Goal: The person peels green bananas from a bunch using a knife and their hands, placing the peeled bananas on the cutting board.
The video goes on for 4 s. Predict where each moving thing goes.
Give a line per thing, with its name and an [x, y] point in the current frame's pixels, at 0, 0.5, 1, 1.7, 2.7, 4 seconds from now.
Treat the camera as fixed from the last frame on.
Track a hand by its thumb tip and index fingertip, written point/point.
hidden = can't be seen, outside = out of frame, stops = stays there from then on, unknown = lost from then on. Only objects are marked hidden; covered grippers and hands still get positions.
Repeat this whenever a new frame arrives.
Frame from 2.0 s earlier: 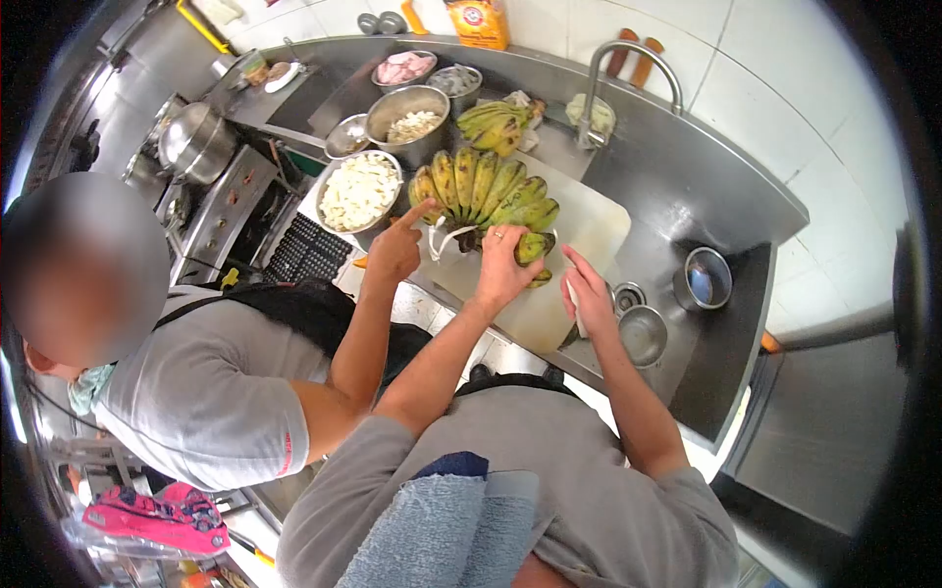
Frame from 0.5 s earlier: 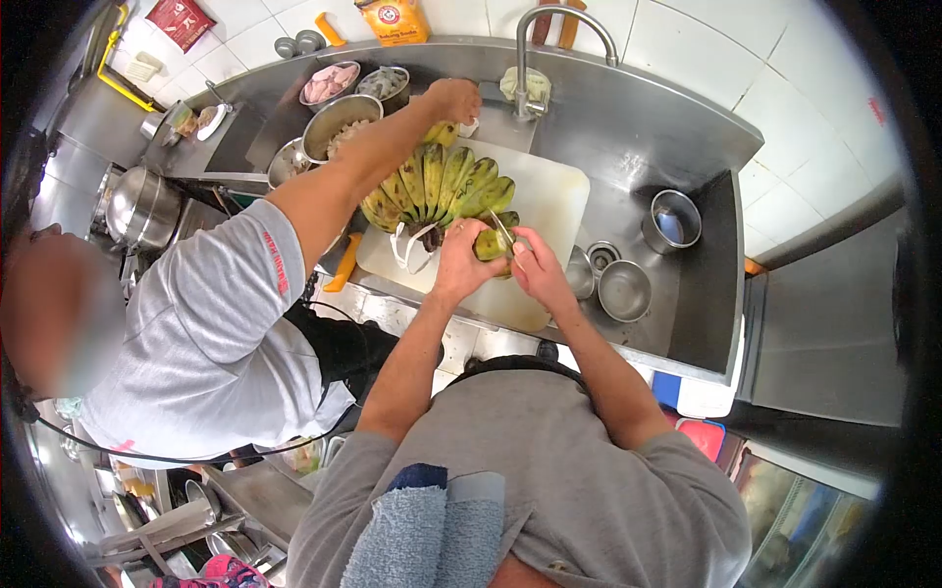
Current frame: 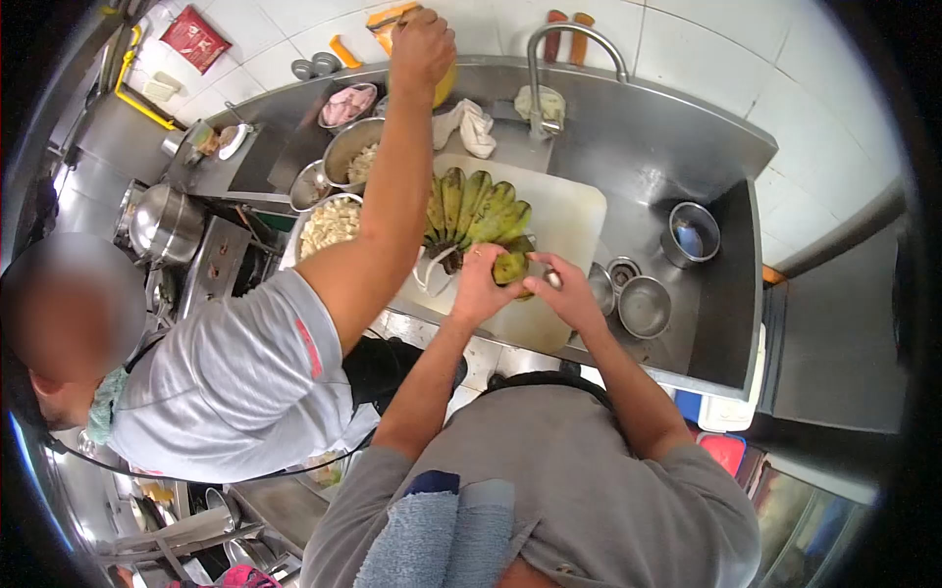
white-handled knife: [548, 273] [532, 250] [619, 181] [565, 217] [513, 257] [526, 255]
single green banana: [509, 268] [510, 265] [479, 283] [486, 274] [484, 278] [489, 283]
banana tip piece: hidden hidden [607, 201] [552, 230] stops
left hand: [520, 281]/[504, 253] [523, 276]/[511, 248] [495, 285]/[485, 254] [504, 285]/[491, 259] [505, 294]/[489, 268] [508, 282]/[491, 269]
right hand: [528, 275]/[530, 249] [526, 256]/[521, 241] [595, 196]/[597, 191] [554, 237]/[557, 226] [502, 266]/[499, 267] [514, 265]/[515, 264]

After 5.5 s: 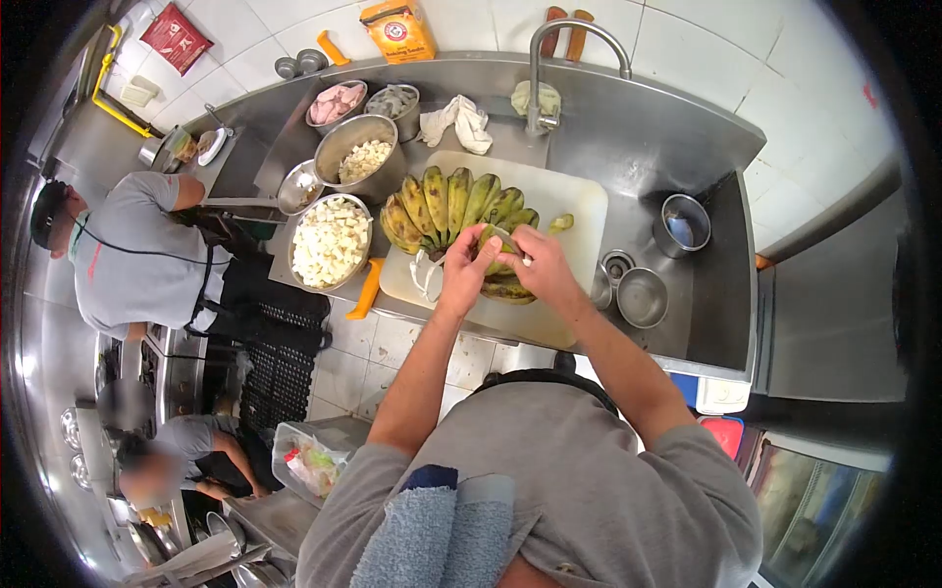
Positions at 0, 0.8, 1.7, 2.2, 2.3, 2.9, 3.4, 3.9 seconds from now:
white-handled knife: [518, 254] [520, 265] [533, 268] [529, 269] [529, 269] [524, 270] [509, 288] [551, 290]
single green banana: [496, 243] [493, 255] [501, 255] [508, 260] [512, 262] [492, 262] [480, 253] [465, 251]
left hand: [496, 240]/[491, 227] [496, 248]/[492, 233] [510, 255]/[502, 243] [526, 270]/[512, 251] [533, 274]/[519, 254] [493, 263]/[492, 247] [472, 245]/[475, 235] [450, 241]/[449, 227]
right hand: [501, 260]/[514, 249] [499, 275]/[510, 263] [506, 270]/[523, 263] [519, 284]/[520, 274] [522, 281]/[526, 271] [501, 271]/[506, 264] [512, 289]/[503, 275] [547, 294]/[547, 282]

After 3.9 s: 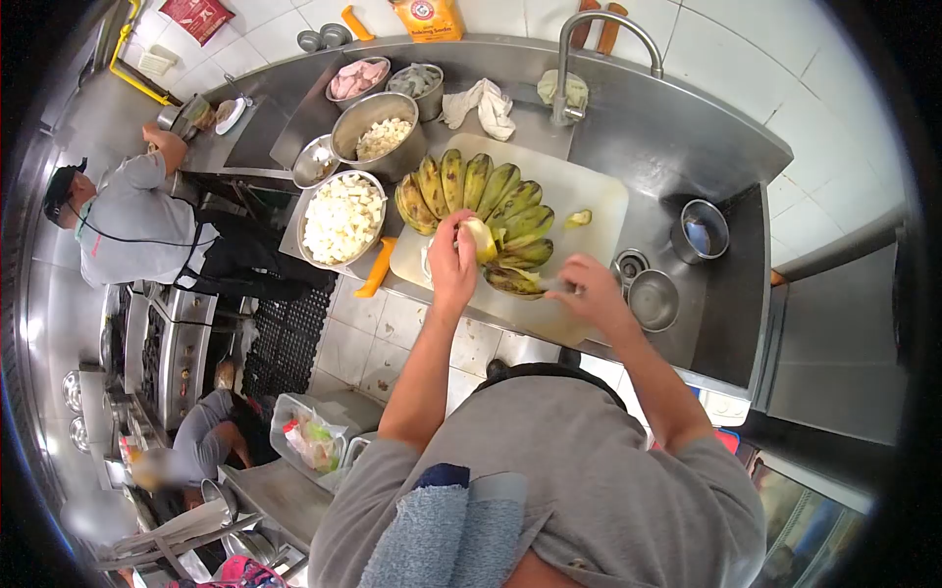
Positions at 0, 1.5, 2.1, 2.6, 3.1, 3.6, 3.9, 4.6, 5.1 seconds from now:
white-handled knife: [562, 287] [506, 224] [529, 250] [538, 218] [541, 237] [539, 267] [519, 264] [490, 265] [505, 271]
single green banana: [478, 240] [483, 253] [476, 271] [505, 247] [461, 265] [461, 283] [458, 285] [458, 292] [462, 295]
left hand: [463, 229]/[464, 213] [465, 249]/[463, 229] [472, 272]/[466, 269] [514, 269]/[485, 221] [484, 263]/[447, 246] [483, 282]/[448, 265] [478, 287]/[445, 271] [478, 298]/[448, 280] [479, 307]/[448, 290]
right hand: [558, 291]/[560, 278] [488, 239]/[498, 230] [507, 263]/[509, 251] [513, 233]/[511, 217] [521, 247]/[510, 224] [537, 275]/[528, 247] [538, 274]/[522, 254] [517, 272]/[504, 265] [536, 278]/[515, 263]

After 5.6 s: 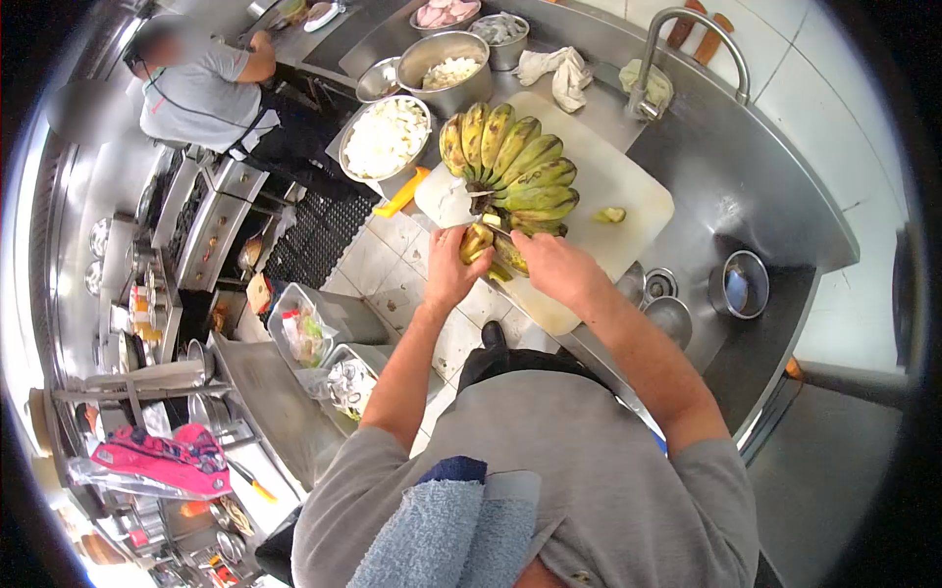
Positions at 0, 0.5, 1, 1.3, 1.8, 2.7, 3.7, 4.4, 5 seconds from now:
white-handled knife: [506, 235] [506, 237] [510, 246] [607, 246] hidden hidden [565, 266] stops
single green banana: [474, 244] [459, 236] [363, 216] [415, 227] [474, 218] [499, 219] [508, 223] [551, 229] [592, 202]
left hand: [490, 254]/[470, 231] [465, 240]/[460, 224] [327, 208]/[366, 184] [394, 208]/[434, 203] [459, 191]/[478, 179] [506, 232]/[507, 186] [522, 214]/[530, 205] [565, 223]/[570, 210] [602, 193]/[593, 164]
right hand: [533, 255]/[527, 244] [523, 260]/[521, 241] [516, 263]/[520, 242] [595, 264]/[607, 252] [539, 242]/[557, 207] [513, 231]/[506, 185] [524, 224]/[508, 195] [572, 225]/[552, 200] [610, 207]/[604, 171]

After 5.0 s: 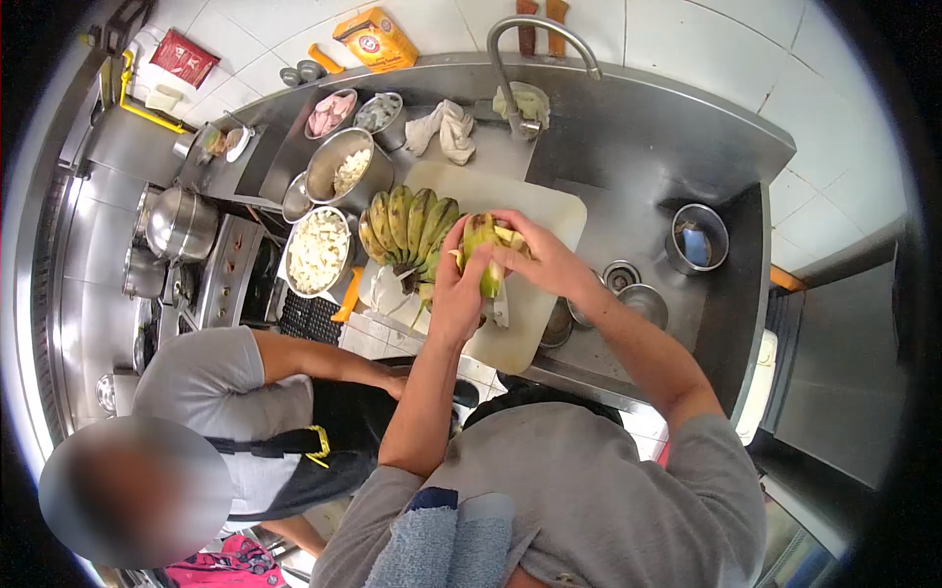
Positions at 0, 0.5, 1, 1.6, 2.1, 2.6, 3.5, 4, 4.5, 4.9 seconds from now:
single green banana: [481, 253] [503, 256] [511, 258] [503, 255] [493, 258] [478, 248] [460, 242] [457, 252] [434, 242] [436, 252]
left hand: [483, 244]/[473, 217] [515, 259]/[493, 225] [523, 266]/[502, 228] [515, 267]/[494, 227] [498, 277]/[491, 224] [473, 261]/[465, 207] [481, 250]/[462, 215] [455, 242]/[451, 226] [446, 242]/[431, 219] [442, 255]/[430, 224]
right hand: [498, 250]/[483, 220] [527, 252]/[509, 224] [535, 248]/[521, 224] [527, 245]/[515, 217] [520, 253]/[501, 209] [497, 246]/[501, 213] [474, 246]/[470, 222] [464, 242]/[464, 229] [451, 244]/[442, 225] [441, 239]/[433, 220]

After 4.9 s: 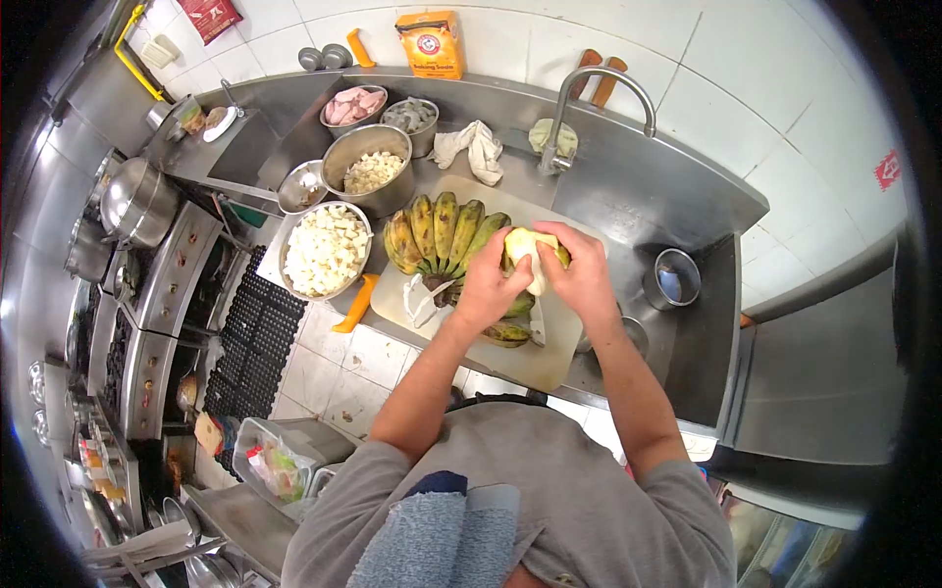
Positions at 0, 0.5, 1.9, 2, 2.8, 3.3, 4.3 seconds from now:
single green banana: [527, 257] [530, 246] [360, 380] [344, 409] [294, 566] [335, 582] [372, 489]
green banana peel: hidden [559, 242] [387, 340] [364, 375] [286, 551] [289, 541] hidden
left hand: [528, 261]/[514, 230] [537, 244]/[523, 223] [385, 392]/[355, 387] [362, 416]/[336, 412] [295, 562]/[289, 556] [322, 585]/[311, 570] [381, 489]/[375, 484]
right hand: [543, 244]/[539, 224] [546, 239]/[554, 225] [372, 356]/[358, 340] [351, 391]/[342, 379] [287, 556]/[281, 550] [287, 542]/[280, 533] [395, 401]/[388, 381]

